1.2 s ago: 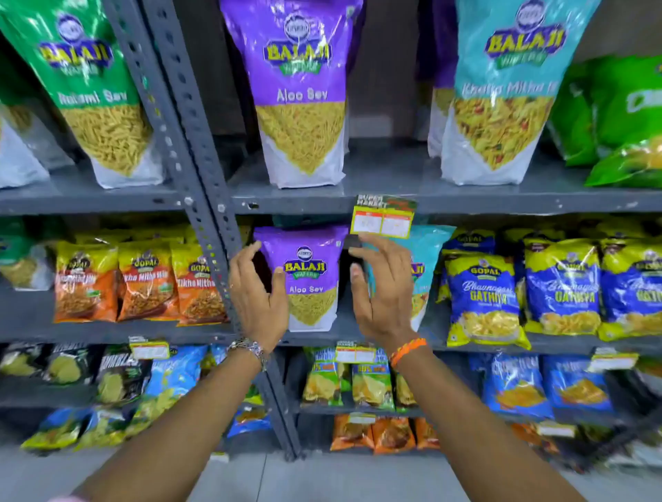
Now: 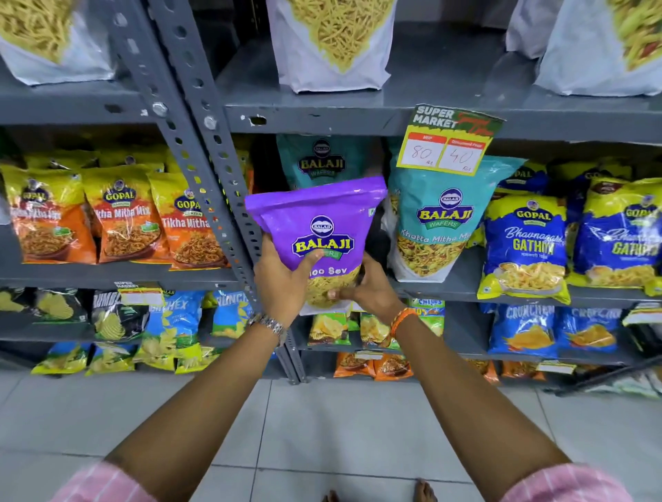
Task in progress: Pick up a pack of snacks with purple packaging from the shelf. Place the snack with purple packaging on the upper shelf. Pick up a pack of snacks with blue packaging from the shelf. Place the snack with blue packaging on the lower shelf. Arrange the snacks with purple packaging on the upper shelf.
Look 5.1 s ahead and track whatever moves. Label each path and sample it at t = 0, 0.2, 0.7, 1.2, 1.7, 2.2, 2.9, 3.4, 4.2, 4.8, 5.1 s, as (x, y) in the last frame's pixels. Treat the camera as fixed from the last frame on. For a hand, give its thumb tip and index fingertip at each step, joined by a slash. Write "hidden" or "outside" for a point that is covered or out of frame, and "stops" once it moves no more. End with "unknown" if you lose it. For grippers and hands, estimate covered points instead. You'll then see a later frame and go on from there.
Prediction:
purple Balaji Aloo Sev snack pack: (321, 252) (316, 277) (433, 125) outside outside outside stops
teal-blue Balaji Khatta Mitha snack pack: (615, 26) (615, 26) (615, 26) (615, 26) (615, 26) (615, 26) outside outside (321, 248) (327, 220) (322, 217)
left hand: (323, 249)/(289, 235) (317, 275)/(284, 258) (459, 75)/(368, 35) outside outside outside outside/(590, 7) outside (324, 310)/(292, 281) (319, 269)/(295, 252) (315, 266)/(293, 248)
right hand: (330, 301)/(340, 261) (330, 333)/(341, 288) (424, 256)/(476, 176) outside outside outside outside outside (344, 260)/(353, 226) (337, 231)/(349, 206) (336, 228)/(346, 204)

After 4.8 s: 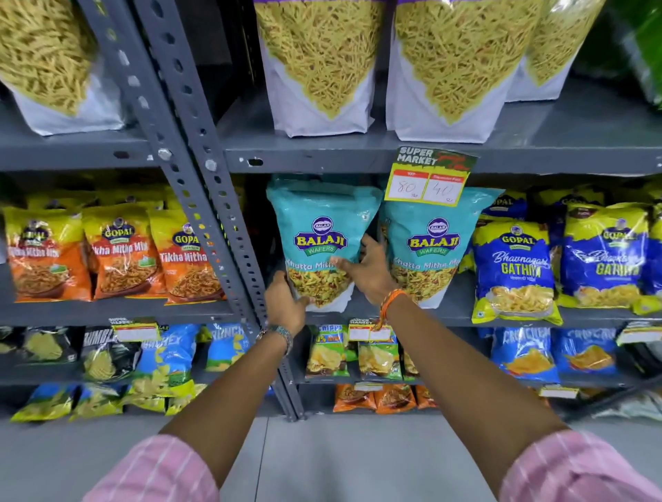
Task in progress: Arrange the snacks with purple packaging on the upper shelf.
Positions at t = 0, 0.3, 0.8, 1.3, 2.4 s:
purple Balaji Aloo Sev snack pack: (460, 26) (460, 26) (460, 26) (460, 26) outside
left hand: (314, 299)/(290, 282) (311, 296)/(288, 278) (323, 303)/(296, 262) (429, 86)/(369, 40) (596, 102)/(532, 57)
right hand: (331, 260)/(341, 236) (330, 258)/(339, 234) (358, 275)/(375, 249) outside (621, 39)/(616, 5)

